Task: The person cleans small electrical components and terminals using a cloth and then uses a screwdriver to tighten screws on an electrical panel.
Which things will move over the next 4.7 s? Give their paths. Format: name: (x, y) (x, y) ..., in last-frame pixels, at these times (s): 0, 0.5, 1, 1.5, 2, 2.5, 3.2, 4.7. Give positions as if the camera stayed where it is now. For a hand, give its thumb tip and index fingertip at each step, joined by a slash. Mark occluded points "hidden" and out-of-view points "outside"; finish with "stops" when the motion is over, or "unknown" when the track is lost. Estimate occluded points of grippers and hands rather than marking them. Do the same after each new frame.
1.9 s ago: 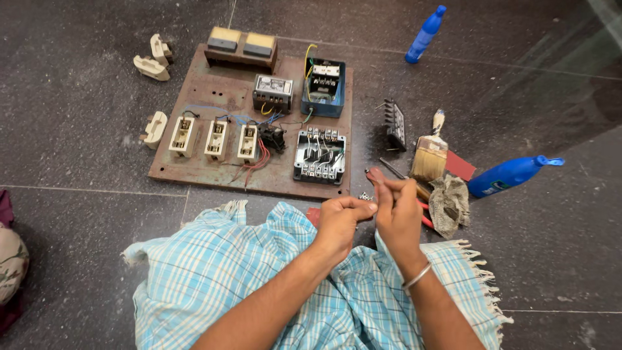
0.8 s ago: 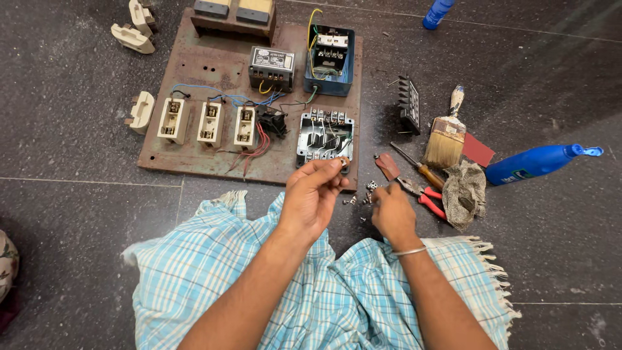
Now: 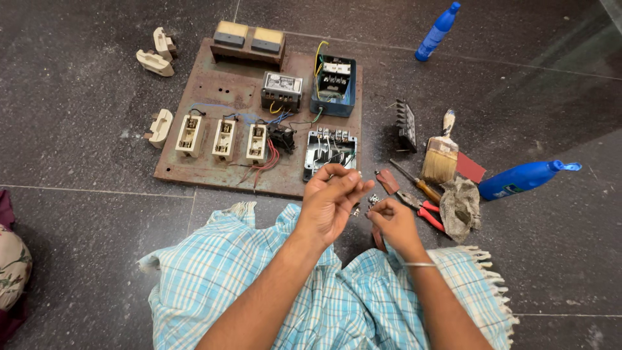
dirty grey cloth rag: (460, 207) (460, 207) (460, 207) (460, 207) (460, 207) (464, 197) (373, 201) (381, 210)
small metal terminal contact: (359, 175) (377, 195) (380, 198) (368, 192) (363, 189) (363, 186) (362, 185) (367, 189)
left hand: (352, 176)/(347, 173) (368, 195)/(366, 189) (375, 197)/(372, 193) (366, 193)/(362, 188) (358, 191)/(354, 186) (359, 187)/(354, 183) (358, 188)/(355, 181) (366, 192)/(367, 185)
right hand: (371, 216)/(372, 215) (389, 203)/(383, 196) (387, 201)/(384, 195) (390, 208)/(387, 203) (406, 199)/(410, 196) (453, 225)/(462, 213) (371, 192)/(372, 177) (368, 191)/(366, 191)

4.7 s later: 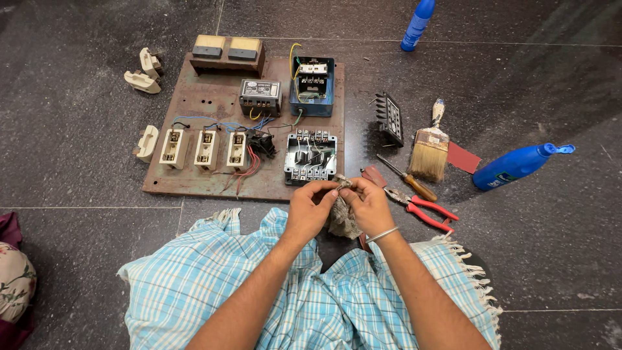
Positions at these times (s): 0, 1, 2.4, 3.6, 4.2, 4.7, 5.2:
dirty grey cloth rag: (342, 209) (350, 196) (339, 213) (342, 213) (528, 146) (451, 204) (451, 204)
small metal terminal contact: (339, 189) hidden (342, 191) (342, 188) (321, 174) (311, 174) (316, 175)
left hand: (335, 192)/(338, 185) (346, 202)/(343, 173) (338, 193)/(338, 185) (339, 191)/(336, 188) (314, 173)/(318, 172) (306, 172)/(308, 174) (311, 176)/(312, 176)
right hand: (342, 190)/(341, 190) (355, 177)/(354, 182) (348, 192)/(346, 183) (359, 188)/(353, 186) outside/(604, 151) (374, 212)/(375, 206) (348, 222)/(351, 216)

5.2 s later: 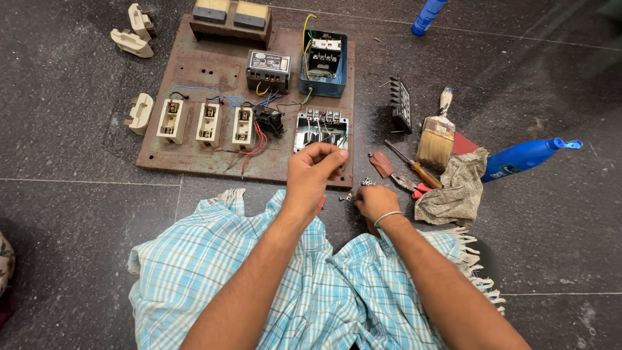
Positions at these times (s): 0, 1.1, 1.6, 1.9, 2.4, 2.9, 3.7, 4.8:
small metal terminal contact: (346, 154) (358, 176) (352, 180) (350, 181) (347, 179) (347, 178) (346, 178) (324, 150)
left hand: (342, 154)/(341, 155) (356, 173)/(359, 176) (351, 183)/(352, 182) (324, 161)/(322, 146) (315, 169)/(314, 151) (316, 167)/(320, 148) stops
right hand: (357, 204)/(359, 199) (366, 178)/(362, 172) (354, 182)/(352, 177) (355, 177)/(351, 173) (350, 178)/(348, 174) (350, 178)/(347, 174) (348, 180)/(346, 175) (327, 152)/(322, 146)

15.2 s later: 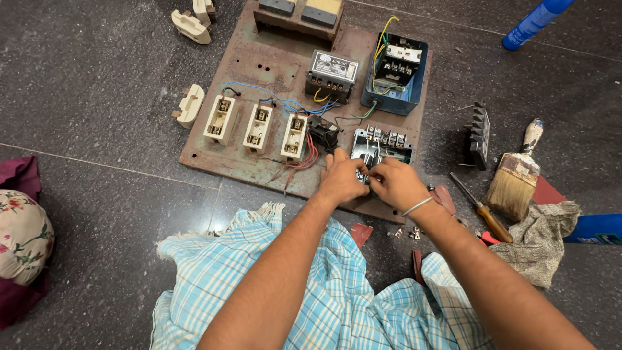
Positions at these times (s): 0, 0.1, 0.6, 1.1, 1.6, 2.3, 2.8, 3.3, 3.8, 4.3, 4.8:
screwdriver with amber handle: (481, 208) (481, 208) (473, 200) (486, 189) (417, 176) (404, 177) (392, 172) (390, 173) (389, 164) (394, 170) (389, 167)
right hand: (370, 180)/(372, 175) (368, 180)/(374, 175) (472, 194)/(480, 191) (501, 198)/(509, 188) (437, 169)/(450, 135) (423, 170)/(437, 133) (388, 157)/(405, 138) (393, 139)/(405, 134) (398, 137)/(415, 131) (403, 136)/(410, 114) (386, 144)/(397, 123)

